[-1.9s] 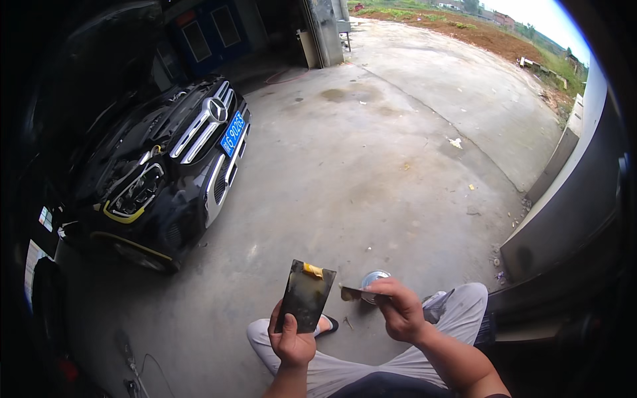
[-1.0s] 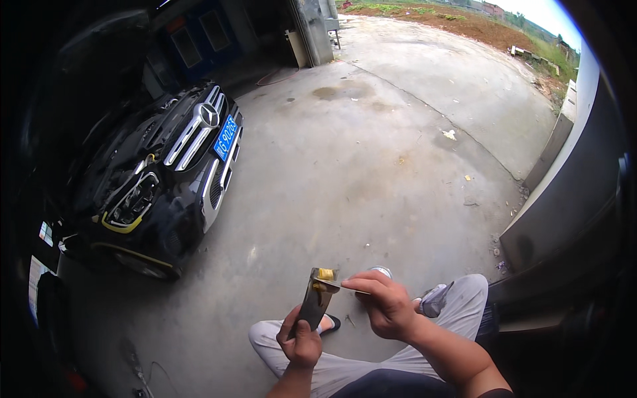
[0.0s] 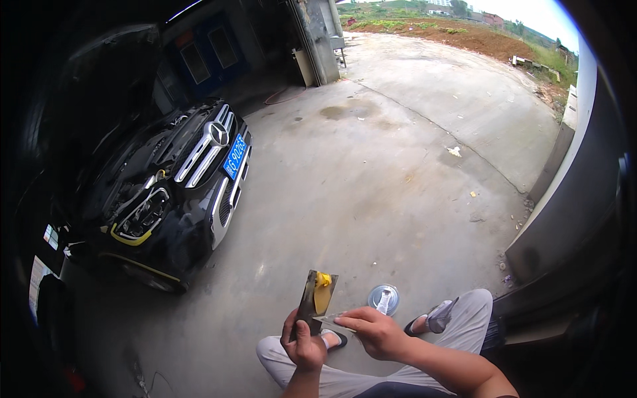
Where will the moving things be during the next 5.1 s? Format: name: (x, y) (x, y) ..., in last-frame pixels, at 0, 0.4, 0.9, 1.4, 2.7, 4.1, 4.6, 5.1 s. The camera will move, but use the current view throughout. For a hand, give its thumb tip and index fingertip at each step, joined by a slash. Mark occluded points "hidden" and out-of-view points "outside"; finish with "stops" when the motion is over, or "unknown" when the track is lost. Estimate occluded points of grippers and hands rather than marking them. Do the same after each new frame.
dark metal scraper with yellow putty: (316, 302) (325, 303) (318, 314) (319, 312) (328, 290) (312, 298) (321, 290) (315, 292)
plain dark metal scraper blade: (333, 321) (337, 311) (351, 303) (363, 294) (345, 306) (376, 280) (334, 303) (340, 315)
left hand: (298, 324)/(299, 307) (311, 321)/(313, 305) (291, 323)/(304, 305) (302, 335)/(301, 317) (313, 313)/(314, 295) (292, 316)/(298, 299) (304, 314)/(305, 296) (295, 313)/(298, 294)
right hand: (360, 327)/(343, 317) (356, 317)/(343, 309) (359, 311)/(345, 302) (376, 305)/(366, 292) (358, 313)/(347, 302) (386, 285)/(378, 272) (355, 315)/(340, 302) (361, 314)/(351, 304)

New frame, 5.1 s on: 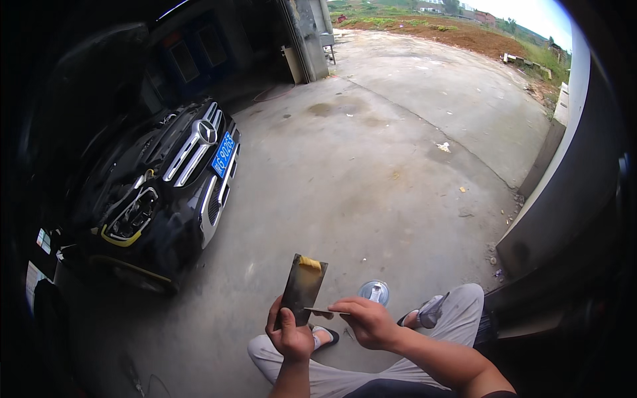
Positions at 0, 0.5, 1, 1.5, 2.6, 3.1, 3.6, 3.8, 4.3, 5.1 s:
dark metal scraper with yellow putty: (302, 290) (320, 296) (312, 285) (306, 299) (306, 295) (306, 284) (299, 293) (319, 284) (304, 285) (293, 294)
plain dark metal scraper blade: (327, 312) (348, 283) (323, 306) (357, 280) (369, 271) (321, 291) (348, 276) (335, 292) (316, 309) (339, 293)
left hand: (282, 311)/(285, 292) (308, 318)/(306, 304) (298, 307)/(298, 291) (284, 315)/(286, 296) (292, 309)/(294, 294) (294, 306)/(293, 289) (275, 307)/(283, 287) (300, 307)/(300, 290) (285, 308)/(289, 291) (273, 317)/(274, 300)
right hand: (349, 311)/(339, 302) (362, 294)/(350, 279) (339, 314)/(328, 303) (367, 286)/(358, 275) (371, 280)/(364, 263) (339, 300)/(327, 289) (362, 282)/(350, 271) (351, 301)/(339, 286) (340, 312)/(326, 304) (352, 301)/(341, 288)

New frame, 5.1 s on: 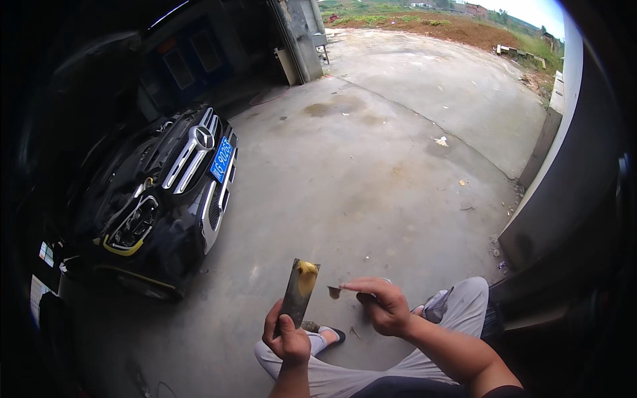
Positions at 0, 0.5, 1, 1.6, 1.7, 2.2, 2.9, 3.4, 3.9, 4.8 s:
dark metal scraper with yellow putty: (299, 294) (324, 301) (307, 292) (325, 299) (324, 300) (301, 297) (312, 299) (324, 287) (313, 295) (309, 284)
plain dark metal scraper blade: (345, 291) (358, 269) (340, 307) (367, 259) (356, 272) (369, 266) (374, 258) (339, 295) (371, 272) (339, 300)
left hand: (280, 317)/(280, 300) (291, 310)/(298, 297) (292, 313)/(292, 296) (292, 309)/(301, 293) (291, 309)/(301, 293) (278, 316)/(282, 298) (284, 315)/(291, 296) (307, 311)/(306, 295) (300, 315)/(299, 298) (293, 306)/(295, 289)
right hand: (359, 298)/(347, 286) (371, 275)/(357, 258) (361, 305)/(346, 294) (382, 267)/(370, 249) (372, 277)/(360, 260) (376, 278)/(366, 264) (382, 275)/(372, 260) (352, 306)/(340, 292) (369, 285)/(362, 268) (360, 302)/(348, 289)

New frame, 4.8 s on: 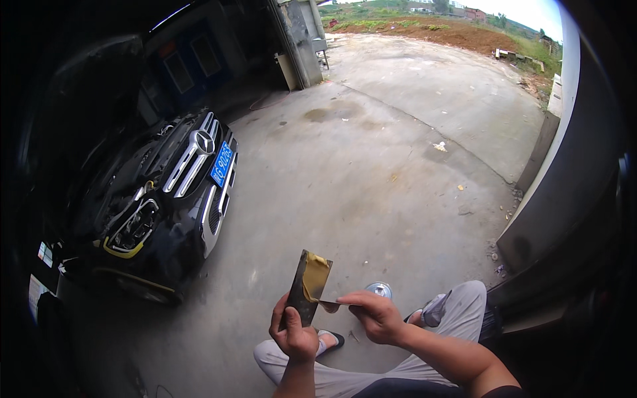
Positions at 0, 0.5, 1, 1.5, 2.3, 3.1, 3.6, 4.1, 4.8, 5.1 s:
dark metal scraper with yellow putty: (307, 288) (325, 291) (318, 302) (315, 297) (318, 304) (325, 327) (326, 324) (319, 325) (315, 313) (331, 326)
plain dark metal scraper blade: (335, 303) (351, 279) (343, 286) (360, 304) (377, 299) (375, 271) (347, 302) (375, 287) (345, 312) (353, 291)
left hand: (291, 310)/(293, 293) (304, 314)/(302, 298) (295, 308)/(305, 291) (293, 307)/(303, 291) (293, 315)/(305, 296) (304, 333)/(314, 315) (305, 331)/(313, 317) (296, 333)/(308, 316) (300, 342)/(299, 318) (313, 353)/(315, 331)
right hand: (357, 306)/(344, 293) (364, 291)/(354, 276) (356, 291)/(345, 277) (362, 286)/(355, 283) (395, 275)/(383, 276) (393, 262)/(383, 254) (360, 309)/(348, 298) (383, 283)/(374, 268) (360, 299)/(349, 294) (360, 283)/(356, 279)

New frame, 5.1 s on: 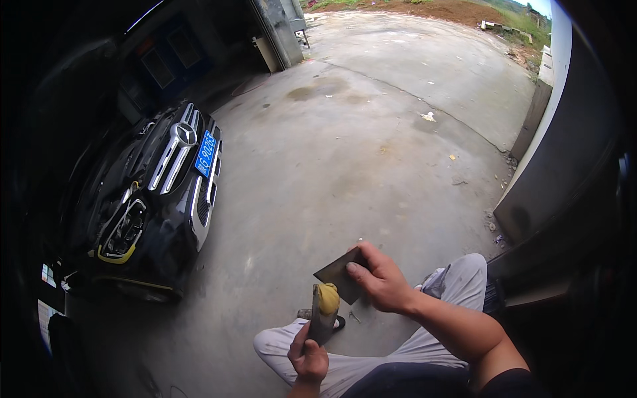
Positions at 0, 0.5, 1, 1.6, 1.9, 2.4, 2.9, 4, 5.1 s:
dark metal scraper with yellow putty: (322, 314) (308, 296) (289, 306) (298, 306) (279, 319) (230, 357) (179, 320) hidden hidden
plain dark metal scraper blade: (342, 276) (337, 315) (345, 291) (348, 254) (337, 285) (237, 301) (167, 304) hidden hidden
left hand: (306, 344)/(306, 320) (285, 322)/(291, 298) (262, 321)/(274, 294) (263, 324)/(275, 299) (262, 341)/(267, 319) (222, 375)/(221, 356) (182, 341)/(178, 333) unknown
right hand: (349, 267)/(345, 261) (344, 301)/(338, 296) (347, 287)/(331, 280) (369, 263)/(351, 245) (348, 297)/(331, 285) (253, 302)/(234, 287) (176, 303)/(165, 300) unknown

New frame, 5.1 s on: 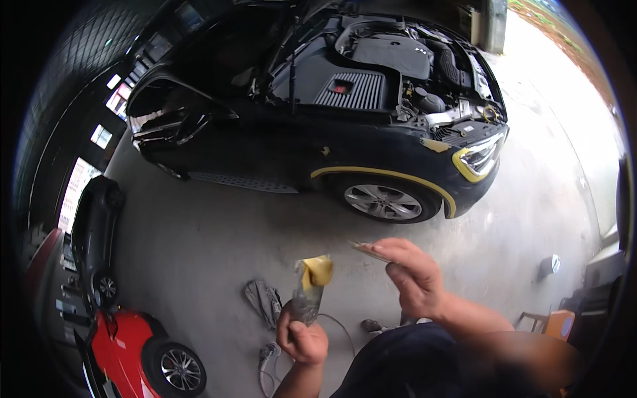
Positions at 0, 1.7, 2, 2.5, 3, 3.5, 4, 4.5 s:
dark metal scraper with yellow putty: (310, 290) (256, 164) (253, 154) (260, 173) (254, 147) (261, 162) (310, 190) (316, 242)
plain dark metal scraper blade: (372, 253) (250, 147) (282, 164) (275, 165) (251, 163) (266, 161) (263, 208) (276, 240)
left hand: (299, 329)/(287, 301) (242, 164)/(251, 156) (245, 173)/(248, 157) (250, 170)/(261, 166) (238, 163)/(249, 151) (247, 154)/(265, 152) (293, 185)/(308, 182) (299, 211)/(305, 220)
right hand: (381, 279)/(366, 259) (253, 157)/(250, 137) (274, 182)/(280, 163) (263, 183)/(280, 157) (254, 174)/(249, 154) (267, 176)/(266, 160) (272, 216)/(269, 209) (275, 249)/(277, 240)

